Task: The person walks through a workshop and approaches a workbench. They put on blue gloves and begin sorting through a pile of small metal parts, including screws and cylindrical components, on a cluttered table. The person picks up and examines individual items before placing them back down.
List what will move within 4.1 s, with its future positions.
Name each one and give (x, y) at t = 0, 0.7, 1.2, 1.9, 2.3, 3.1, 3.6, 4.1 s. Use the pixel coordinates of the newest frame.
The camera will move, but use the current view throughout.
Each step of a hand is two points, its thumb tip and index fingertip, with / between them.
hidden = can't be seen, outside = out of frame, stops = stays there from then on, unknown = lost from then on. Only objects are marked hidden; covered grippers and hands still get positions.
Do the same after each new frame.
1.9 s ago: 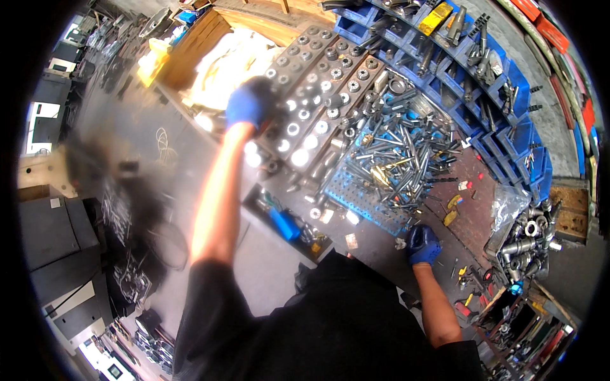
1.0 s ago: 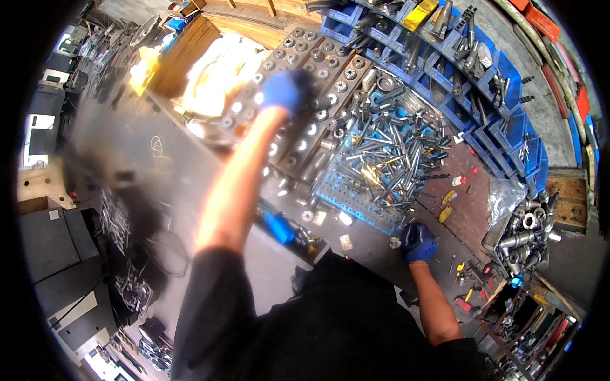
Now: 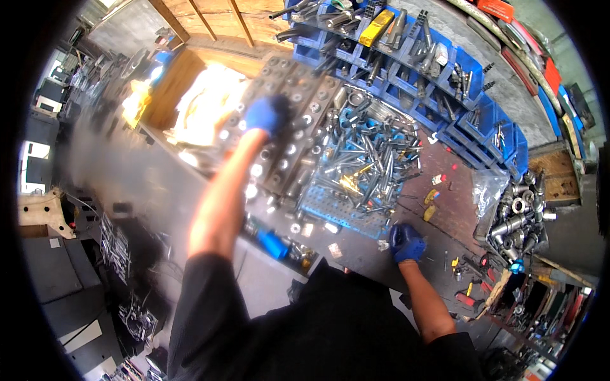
silver steel collet: hidden (355, 252) (402, 328) (323, 357) (272, 294) (255, 212) stops
dark steel thread tap: hidden hidden hidden (246, 339) (216, 306) (178, 250) (177, 198) hidden
left hand: (290, 108)/(285, 101) (313, 234)/(319, 213) (375, 320)/(381, 305) (226, 346)/(232, 332) (170, 317)/(170, 310) (167, 251)/(171, 242) (172, 191)/(177, 189) (192, 170)/(196, 168)
right hand: (395, 228)/(399, 231) (394, 223)/(398, 225) (402, 313)/(396, 287) (310, 343)/(305, 335) (274, 290)/(277, 280) (257, 216)/(267, 204) (264, 256)/(275, 252) (236, 300)/(232, 299)

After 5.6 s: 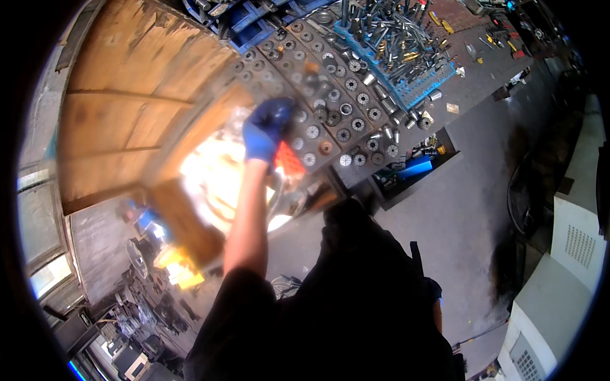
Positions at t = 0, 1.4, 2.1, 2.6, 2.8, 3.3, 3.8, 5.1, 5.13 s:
left hand: (284, 109)/(287, 101) (269, 86)/(270, 81) (231, 87)/(233, 81) (249, 86)/(245, 81) (244, 82)/(243, 78) (245, 100)/(250, 93) (257, 100)/(257, 94) (258, 43)/(250, 41) (260, 41)/(251, 40)

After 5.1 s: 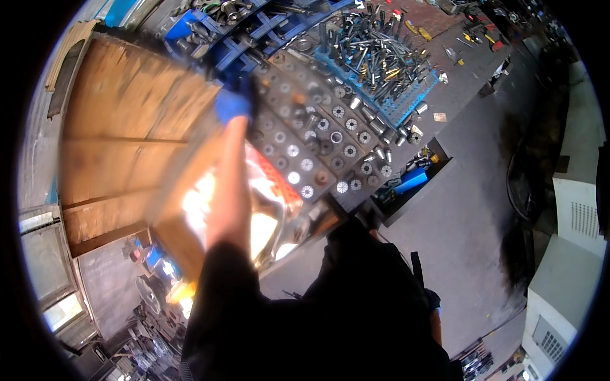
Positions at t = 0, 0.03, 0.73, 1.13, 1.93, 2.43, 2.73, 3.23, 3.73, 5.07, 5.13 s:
left hand: (245, 78)/(236, 76) (246, 75)/(238, 74) (246, 74)/(237, 73) (233, 115)/(235, 107) (245, 140)/(245, 130) (248, 138)/(250, 130) (245, 136)/(247, 128) (269, 147)/(275, 138) (287, 150)/(289, 143) (297, 171)/(306, 159) (297, 171)/(305, 159)

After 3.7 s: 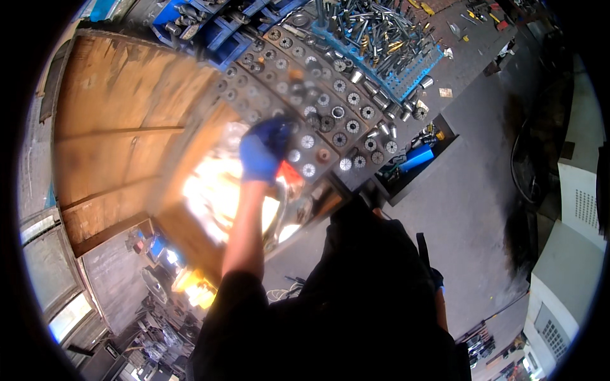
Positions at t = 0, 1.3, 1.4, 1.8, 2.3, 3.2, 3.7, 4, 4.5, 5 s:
left hand: (285, 128)/(287, 121) (297, 149)/(305, 136) (296, 149)/(304, 136) (290, 143)/(294, 135) (368, 171)/(372, 163) (390, 154)/(391, 139) (388, 152)/(383, 138) (381, 148)/(377, 133) (488, 188)/(495, 181) (372, 99)/(369, 93)
right hand: (427, 267)/(422, 269) (423, 267)/(419, 268) (424, 265)/(420, 267) (423, 266)/(420, 266) (420, 270)/(417, 269) (448, 252)/(444, 251) (453, 244)/(449, 244) (454, 242)/(450, 241) (489, 196)/(482, 180) (470, 172)/(465, 166)

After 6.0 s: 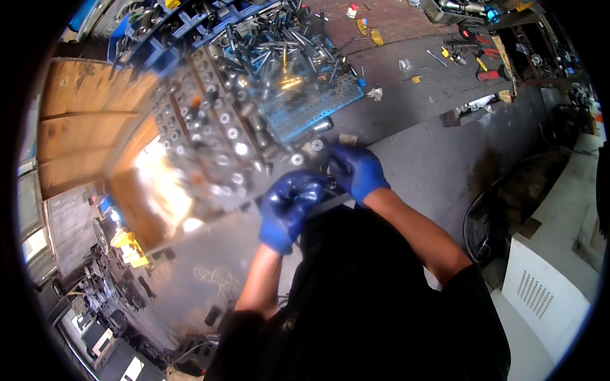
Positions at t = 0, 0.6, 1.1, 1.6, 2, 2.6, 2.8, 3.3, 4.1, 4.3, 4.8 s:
dark steel thread tap: hidden hidden hidden hidden hidden hidden (424, 105) (429, 88) (433, 101) (435, 105) (437, 109)
slim steel tool bit: hidden hidden hidden hidden hidden hidden hidden (413, 109) (434, 108) stops
left hand: (317, 193)/(319, 179) (416, 194)/(409, 191) (334, 114)/(320, 112) (333, 97)/(320, 99) (326, 97)/(317, 100) (327, 82)/(325, 91) (369, 100)/(364, 101) (424, 120)/(419, 109) (443, 124)/(436, 114) (448, 128)/(441, 117) (448, 133)/(442, 120)
right hand: (334, 163)/(330, 146) (414, 204)/(411, 194) (434, 173)/(431, 163) (427, 139)/(421, 132) (430, 125)/(421, 119) (435, 117)/(425, 108) (431, 114)/(419, 104) (444, 108)/(418, 88) (458, 127)/(432, 99) (458, 129)/(433, 103) (457, 130)/(432, 104)

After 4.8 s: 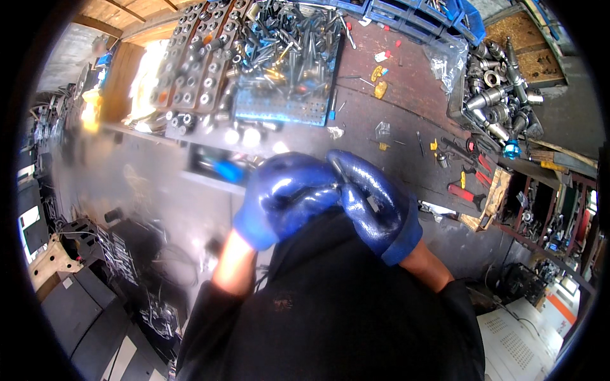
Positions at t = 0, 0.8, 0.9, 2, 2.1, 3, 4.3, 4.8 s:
dark steel thread tap: (339, 173) (354, 166) (354, 166) (340, 167) (340, 167) (337, 168) (331, 173) (328, 177)
left hand: (331, 198)/(332, 183) (319, 195)/(328, 173) (318, 197)/(328, 173) (318, 194)/(325, 168) (317, 194)/(324, 168) (316, 197)/(322, 168) (322, 191)/(318, 178) (324, 196)/(320, 179)
right hand: (344, 203)/(338, 166) (354, 211)/(348, 160) (355, 212)/(349, 158) (350, 200)/(338, 160) (350, 200)/(337, 159) (344, 222)/(334, 173) (336, 213)/(330, 157) (335, 206)/(326, 157)

